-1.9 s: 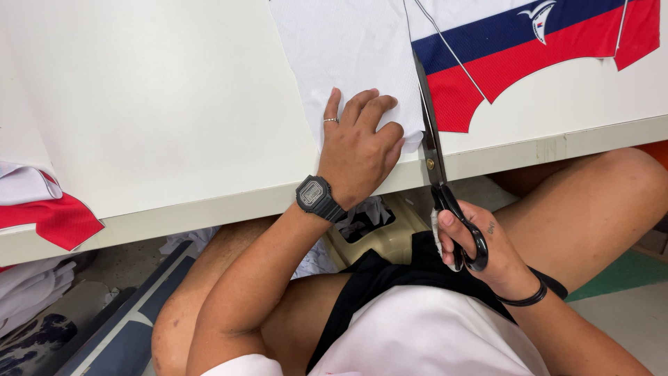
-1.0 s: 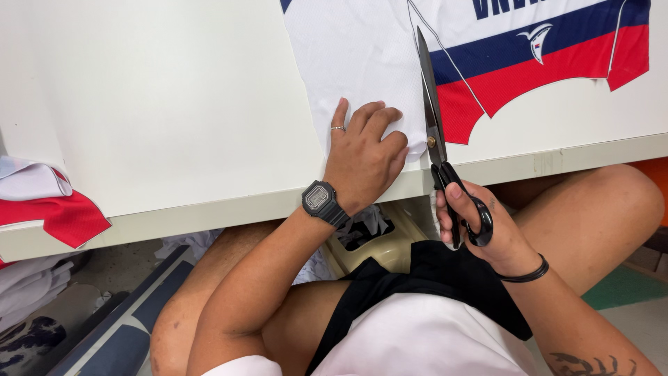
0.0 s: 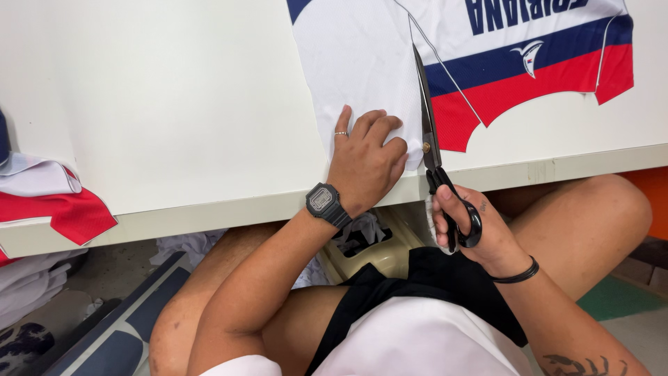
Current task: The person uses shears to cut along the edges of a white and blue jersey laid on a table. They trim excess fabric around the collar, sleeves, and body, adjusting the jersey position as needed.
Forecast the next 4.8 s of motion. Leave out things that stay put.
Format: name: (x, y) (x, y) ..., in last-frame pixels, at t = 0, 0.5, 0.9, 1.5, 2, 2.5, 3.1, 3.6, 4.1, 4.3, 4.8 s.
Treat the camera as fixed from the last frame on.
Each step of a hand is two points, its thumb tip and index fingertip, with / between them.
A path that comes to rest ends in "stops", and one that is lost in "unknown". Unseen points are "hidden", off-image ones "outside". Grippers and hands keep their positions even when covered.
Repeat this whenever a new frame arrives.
black-handled tailor shears: (432, 159) (432, 140) (427, 136) (430, 129) (428, 129) (431, 132) (434, 132) (487, 155) (579, 39) (597, 56) (510, 174)
navy, white and red jersey panel: (485, 47) (485, 47) (485, 47) (485, 47) (485, 47) (485, 47) (485, 47) (485, 47) outside outside (499, 10)
left hand: (400, 156)/(397, 153) (400, 157)/(396, 155) (399, 157)/(394, 156) (400, 158)/(395, 155) (399, 159)/(394, 155) (396, 158)/(393, 157) (398, 157)/(395, 153) (407, 155)/(400, 152) (373, 134)/(339, 83) (371, 151)/(340, 104) (404, 148)/(354, 112)
right hand: (444, 185)/(438, 213) (448, 161)/(435, 190) (438, 162)/(430, 188) (446, 151)/(435, 180) (437, 153)/(435, 180) (439, 156)/(437, 182) (445, 155)/(441, 181) (494, 204)/(490, 204) (570, 98)/(611, 83) (589, 111)/(638, 86) (562, 224)/(542, 217)

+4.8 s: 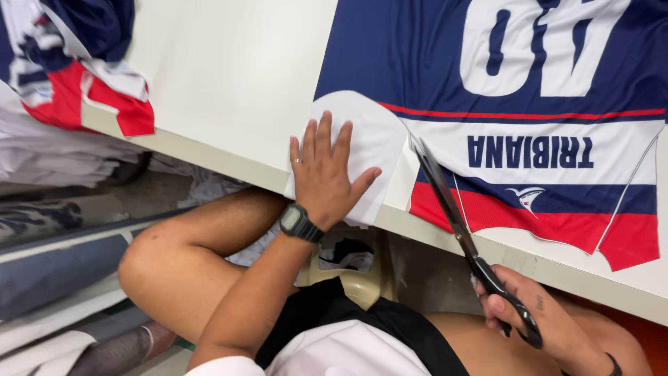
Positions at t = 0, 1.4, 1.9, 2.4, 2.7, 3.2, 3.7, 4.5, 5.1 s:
black-handled tailor shears: (463, 238) (467, 192) (482, 184) (483, 175) (488, 173) (491, 169) (474, 151) (477, 141) (497, 152)
navy, white and red jersey panel: (511, 94) (511, 94) (511, 94) (511, 94) (511, 94) (511, 94) (511, 94) (511, 94) (501, 77)
left hand: (376, 173)/(346, 125) (377, 180)/(341, 128) (377, 180)/(339, 128) (374, 179)/(335, 127) (375, 180)/(335, 127) (374, 180)/(333, 126) (371, 179)/(331, 126) (371, 179)/(331, 126) (362, 175)/(322, 123)
right hand: (487, 300)/(480, 293) (483, 232)/(489, 239) (498, 226)/(514, 229) (500, 219)/(532, 225) (510, 217)/(542, 222) (515, 212)/(541, 213) (508, 192)/(522, 195) (506, 183)/(533, 181) (540, 195)/(545, 179)

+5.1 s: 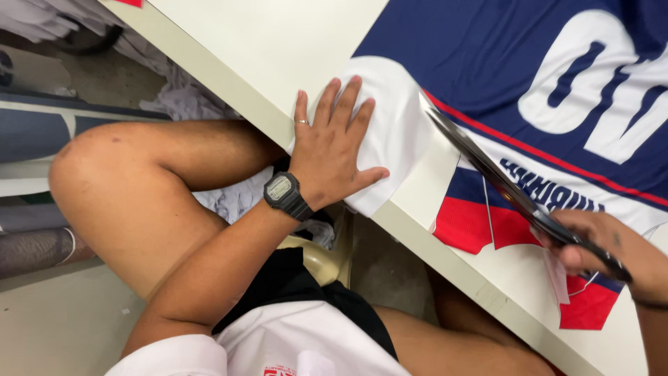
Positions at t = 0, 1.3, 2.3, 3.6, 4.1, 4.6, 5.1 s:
black-handled tailor shears: (515, 195) (445, 239) (464, 207) (467, 205) (484, 184) (492, 174) (478, 169)
navy, white and red jersey panel: (543, 125) (545, 173) (548, 177) (548, 177) (556, 179) (553, 162) (530, 147)
left hand: (383, 169)/(364, 97) (381, 128)/(353, 64) (361, 145)/(345, 89) (361, 145)/(343, 87) (358, 144)/(341, 85) (397, 100)/(416, 37) (396, 101)/(415, 35)
right hand: (544, 250)/(546, 235) (441, 291)/(440, 289) (471, 256)/(471, 265) (474, 249)/(476, 262) (507, 229)/(507, 236) (517, 226)/(536, 235) (500, 218)/(519, 227)

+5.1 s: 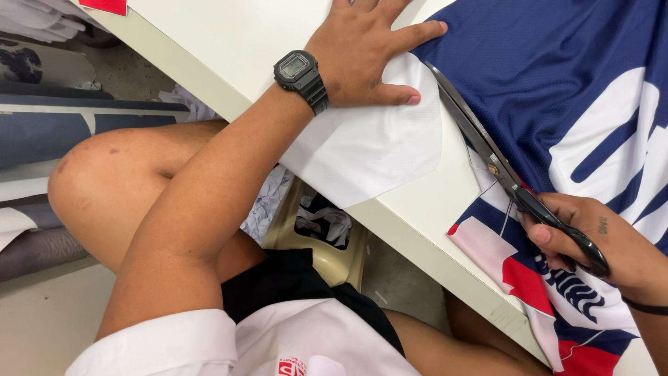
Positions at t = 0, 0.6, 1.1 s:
black-handled tailor shears: (501, 171) (520, 153) (519, 147)
left hand: (416, 99)/(440, 27) (410, 98)/(433, 22) (402, 103)/(424, 23)
right hand: (524, 226)/(543, 235) (544, 207)/(566, 207) (553, 195)/(566, 194)

